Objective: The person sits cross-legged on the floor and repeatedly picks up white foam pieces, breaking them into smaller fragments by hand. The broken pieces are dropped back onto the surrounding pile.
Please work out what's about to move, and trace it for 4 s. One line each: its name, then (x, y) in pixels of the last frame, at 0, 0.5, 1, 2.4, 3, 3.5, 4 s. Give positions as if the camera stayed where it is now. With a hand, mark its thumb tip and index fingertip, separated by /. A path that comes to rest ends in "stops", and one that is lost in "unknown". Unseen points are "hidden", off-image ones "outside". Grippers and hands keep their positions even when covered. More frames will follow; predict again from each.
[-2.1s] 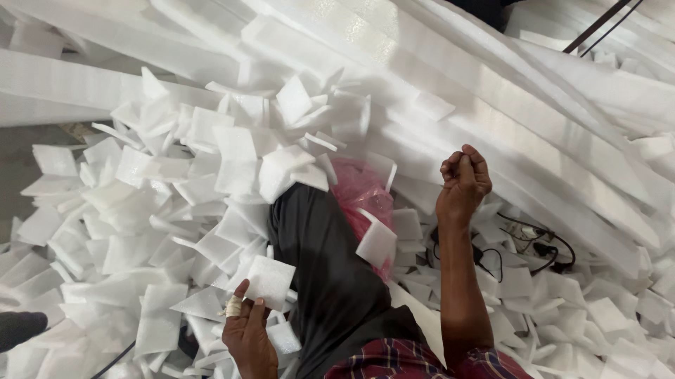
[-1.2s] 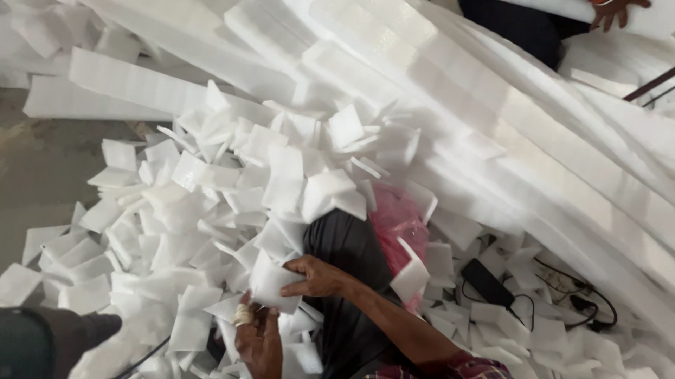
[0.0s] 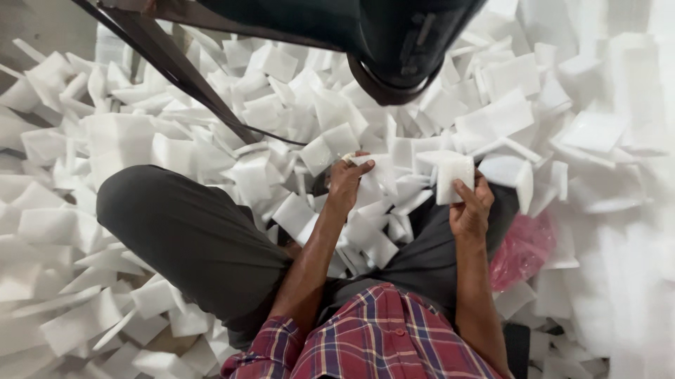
folded white foam piece: (452, 177) (443, 202) (425, 221) (408, 219) (402, 186) (377, 166) (353, 234)
flat white foam square: (371, 165) (389, 167) (397, 217) (380, 216) (369, 190) hidden hidden
left hand: (372, 164)/(368, 154) (396, 171)/(387, 170) (392, 238)/(385, 228) (374, 231)/(373, 194) (315, 178)/(364, 158) (330, 181)/(337, 157) (319, 230)/(331, 218)
right hand: (458, 182)/(468, 163) (446, 211)/(476, 184) (425, 236)/(457, 199) (406, 236)/(436, 199) (403, 192)/(427, 153) (369, 187)/(389, 149) (346, 248)/(360, 215)

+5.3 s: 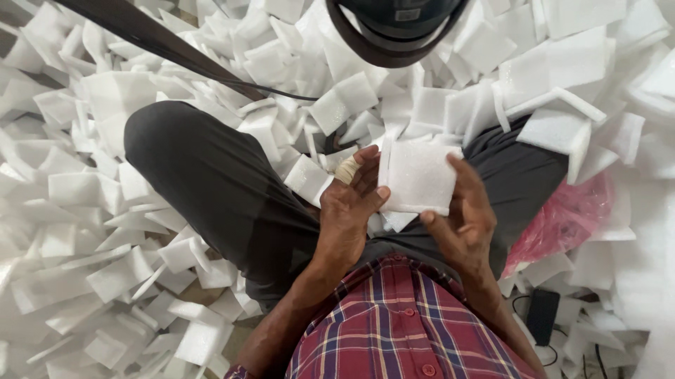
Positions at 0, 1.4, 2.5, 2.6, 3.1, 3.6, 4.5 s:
folded white foam piece: (420, 177) (427, 73) (411, 68) (409, 77) (395, 192) (416, 166) (423, 155)
flat white foam square: (385, 171) hidden hidden hidden (363, 188) (382, 161) (391, 149)
left hand: (388, 190)/(376, 150) (361, 67)/(384, 44) (375, 104)/(367, 69) (365, 115)/(361, 86) (363, 193)/(365, 167) (379, 170)/(374, 129) (386, 148)/(393, 116)
right hand: (422, 208)/(450, 161) (425, 47)/outside (438, 83)/(423, 76) (434, 103)/(416, 97) (424, 236)/(416, 216) (432, 148)/(448, 109) (443, 135)/(455, 94)

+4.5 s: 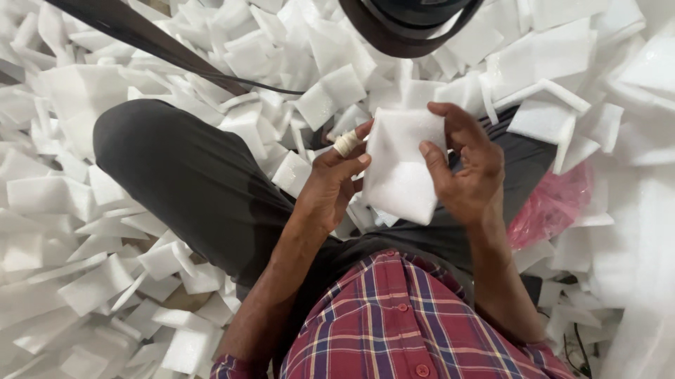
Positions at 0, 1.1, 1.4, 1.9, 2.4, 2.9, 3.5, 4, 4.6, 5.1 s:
folded white foam piece: (405, 163) (395, 136) (478, 65) hidden hidden hidden hidden hidden hidden hidden
flat white foam square: (373, 158) (363, 144) hidden hidden hidden hidden hidden hidden hidden hidden
folded white foam piece: hidden hidden hidden hidden (393, 118) (420, 124) (415, 130) (376, 76) (311, 169) (346, 174)
left hand: (368, 158)/(373, 125) (353, 143)/(365, 126) (334, 149)/(343, 137) (336, 138)/(345, 132) (348, 141)/(353, 141) (332, 98)/(314, 82) (355, 115)/(367, 119) (328, 78)/(324, 61) (299, 166)/(303, 163) (332, 165)/(323, 185)
right hand: (425, 143)/(435, 104) (406, 120)/(401, 84) (467, 66)/(443, 51) (484, 7)/outside (383, 69)/(393, 34) (435, 145)/(448, 120) (443, 143)/(451, 124) (421, 98)/(429, 69) (335, 62)/(336, 15) (425, 93)/(444, 60)

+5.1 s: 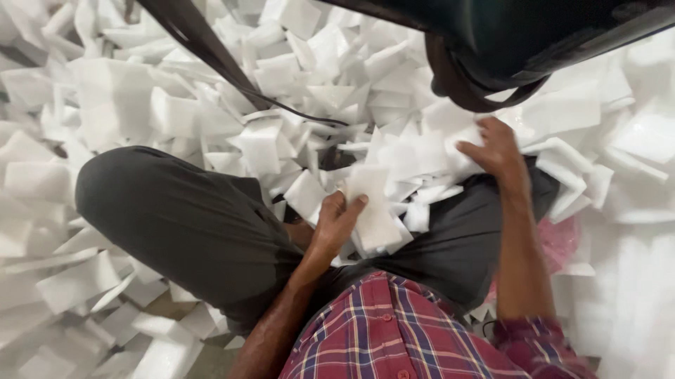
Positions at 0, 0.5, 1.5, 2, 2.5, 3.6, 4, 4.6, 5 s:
folded white foam piece: (371, 208) (373, 197) (352, 194) (354, 197) (344, 199) (401, 226) (435, 191) (457, 181) (449, 204)
flat white foam square: hidden hidden hidden hidden hidden hidden hidden (407, 146) (427, 198)
left hand: (363, 199)/(350, 216) (360, 188)/(350, 202) (344, 192)/(349, 186) (346, 197)/(350, 189) (336, 201)/(340, 197) (371, 226)/(385, 214) (373, 139)/(366, 132) (380, 147)/(385, 131) (419, 194)/(423, 181)
right hand: (456, 147)/(478, 121) (522, 125)/(578, 82) (467, 136)/(472, 119) (416, 101)/(428, 57) (447, 119)/(447, 108) (421, 210)/(404, 205) (442, 200)/(458, 160) (465, 187)/(478, 160) (463, 210)/(476, 180)

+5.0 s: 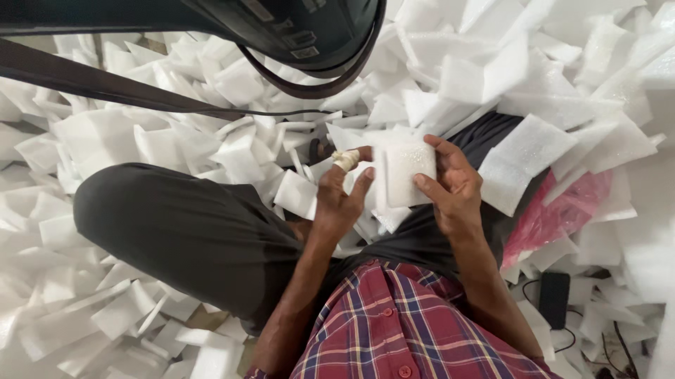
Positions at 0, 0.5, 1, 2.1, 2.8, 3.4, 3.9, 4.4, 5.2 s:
folded white foam piece: (409, 172) (405, 165) (397, 166) (380, 122) (360, 179) (398, 205) (397, 191) (394, 187) (382, 128)
flat white foam square: (380, 174) (366, 170) (364, 167) (339, 133) hidden hidden (361, 178) (362, 183) hidden
left hand: (369, 172)/(371, 157) (370, 179)/(367, 141) (360, 180)/(359, 138) (257, 153)/(343, 102) (299, 189)/(331, 156) (336, 222)/(357, 170) (368, 195)/(352, 157) (370, 207)/(355, 163) (339, 156)/(339, 162)
right hand: (418, 176)/(426, 139) (406, 182)/(434, 142) (398, 181)/(424, 140) (382, 134)/(401, 69) (357, 193)/(364, 149) (397, 217)/(407, 174) (398, 227)/(404, 184) (394, 189)/(410, 146) (380, 118)/(397, 71)

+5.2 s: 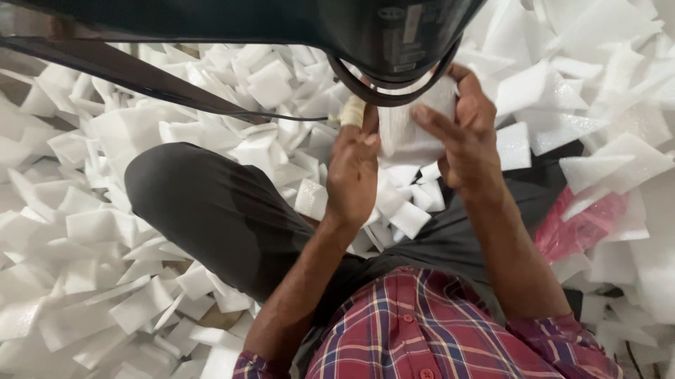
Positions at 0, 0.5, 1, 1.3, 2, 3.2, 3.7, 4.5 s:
folded white foam piece: (415, 124) (395, 167) (424, 181) (425, 189) (426, 188) (424, 203) (411, 155) (427, 197)
flat white foam square: hidden hidden hidden hidden (397, 182) (390, 195) (371, 153) (393, 193)
left hand: (370, 150)/(371, 155) (392, 204)/(379, 155) (412, 209)/(404, 154) (417, 217)/(405, 165) (417, 207)/(394, 155) (395, 174)/(392, 162) (360, 119)/(366, 117) (398, 163)/(403, 158)
right hand: (415, 112)/(432, 71) (395, 170)/(408, 139) (422, 180)/(431, 154) (425, 187)/(435, 160) (448, 224)/(480, 179) (436, 185)/(438, 164) (418, 134)/(414, 119) (439, 171)/(437, 157)

